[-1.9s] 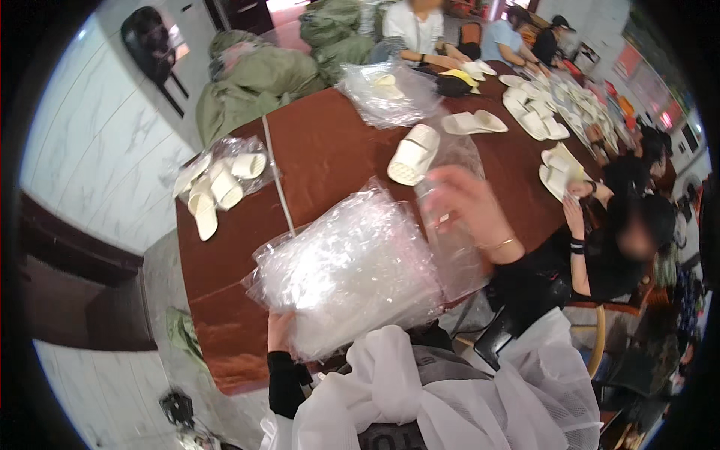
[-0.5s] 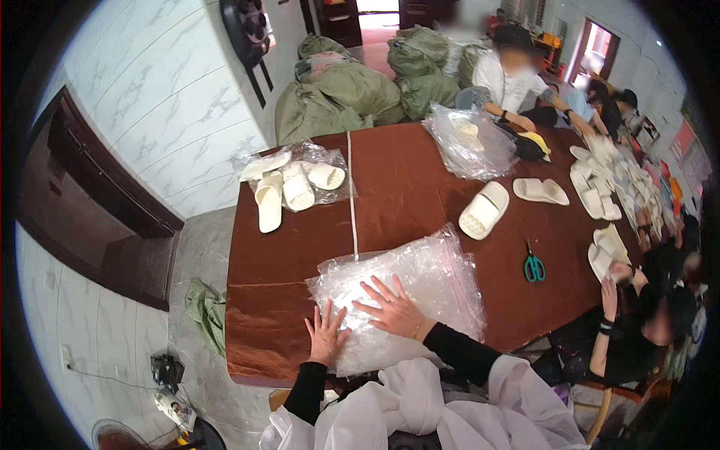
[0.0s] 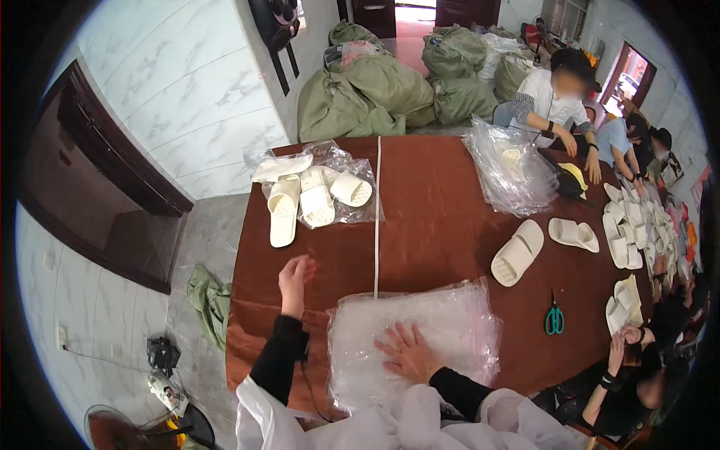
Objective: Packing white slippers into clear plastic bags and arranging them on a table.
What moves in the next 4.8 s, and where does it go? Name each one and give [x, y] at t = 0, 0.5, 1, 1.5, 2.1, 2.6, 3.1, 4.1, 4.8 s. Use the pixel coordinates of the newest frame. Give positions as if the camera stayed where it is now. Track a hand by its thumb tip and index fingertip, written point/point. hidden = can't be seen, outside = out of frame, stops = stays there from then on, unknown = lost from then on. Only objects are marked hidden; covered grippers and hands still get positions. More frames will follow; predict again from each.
pair of white slippers: [332, 193] [332, 192] [349, 232] [389, 359] [396, 348] [389, 351] [392, 357] [507, 318] [418, 346]
clear plastic bag: [340, 183] [346, 180] [394, 232] [406, 357] [418, 355] [399, 356] [401, 361] [407, 349] [407, 346]
left hand: [306, 262]/[311, 259] [321, 216]/[321, 221] [290, 256]/[299, 244] [339, 339]/[340, 334] [342, 334]/[344, 333] [340, 335]/[342, 335] [340, 337]/[344, 337] [371, 354]/[361, 331] [368, 352]/[354, 329]
right hand: [386, 364]/[378, 342] [386, 368]/[378, 346] [384, 362]/[376, 339] [419, 370]/[416, 357] [467, 329]/[462, 324] [434, 325]/[440, 326] [431, 339]/[433, 345] [539, 329]/[539, 322] [459, 346]/[459, 336]

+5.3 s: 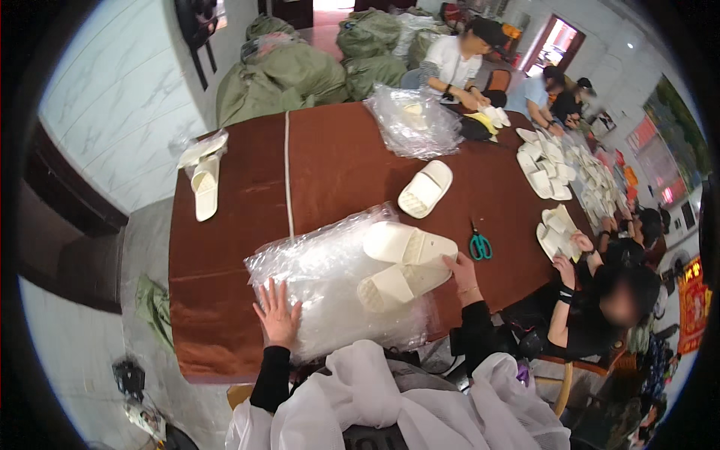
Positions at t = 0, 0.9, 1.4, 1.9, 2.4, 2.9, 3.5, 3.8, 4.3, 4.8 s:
pair of white slippers: [407, 264] [470, 200] stops
pair of white slippers: [204, 174] [204, 174] [204, 174] [216, 173] [228, 241] [306, 322] [305, 317] [301, 322] [315, 315] [315, 315]
clear plastic bag: [197, 148] [197, 148] [197, 148] [209, 162] [215, 226] [255, 330] [263, 329] [219, 334] [164, 303] [256, 297]
left hand: [299, 305]/[283, 283] [283, 303]/[274, 288] [214, 231]/[208, 210] [197, 206]/[195, 195] [255, 295]/[254, 266] [332, 326]/[335, 305] [220, 355]/[216, 349] [144, 352]/[144, 345] [86, 367]/[75, 352] [150, 297]/[153, 288]
right hand: [443, 257]/[443, 252] [322, 317]/[308, 299] [328, 322]/[314, 305] [328, 324]/[315, 306] [328, 316]/[314, 297] [338, 291]/[328, 282] [360, 316]/[354, 299] [360, 317]/[354, 301] [361, 305]/[356, 289] [367, 274]/[344, 259]

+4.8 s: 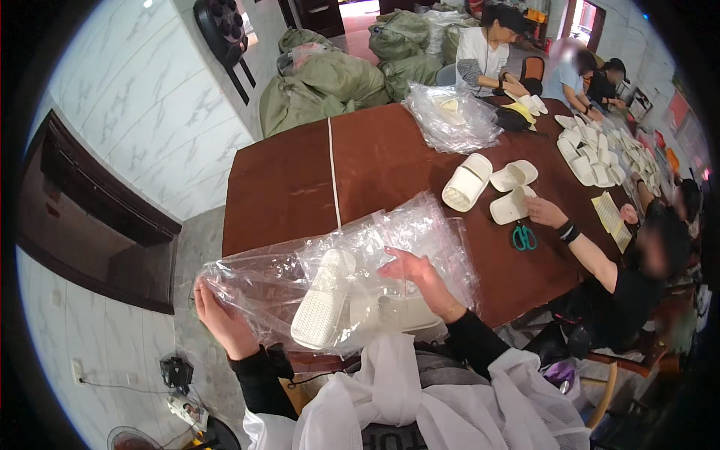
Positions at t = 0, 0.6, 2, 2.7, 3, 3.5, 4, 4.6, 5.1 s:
pair of white slippers: [360, 306] [360, 306] [468, 255] [541, 245] stops
clear plastic bag: [304, 287] [364, 285] [283, 252] [384, 274] [383, 273] [388, 270] [394, 266] [386, 273] [385, 272]
left hand: [202, 283]/[205, 276] [275, 287]/[293, 285] [313, 293]/[324, 288] [307, 283]/[311, 280] [314, 279]/[318, 272] [303, 278]/[310, 275] [309, 274]/[317, 272] [310, 282]/[309, 279] [340, 299]/[327, 278]
right hand: [408, 262]/[387, 249] [444, 261]/[438, 261] [506, 254]/[499, 246] [502, 246]/[489, 234] [448, 233]/[452, 223] [445, 218]/[441, 218] [435, 224]/[432, 223] [392, 295]/[389, 268] [399, 285]/[396, 263]

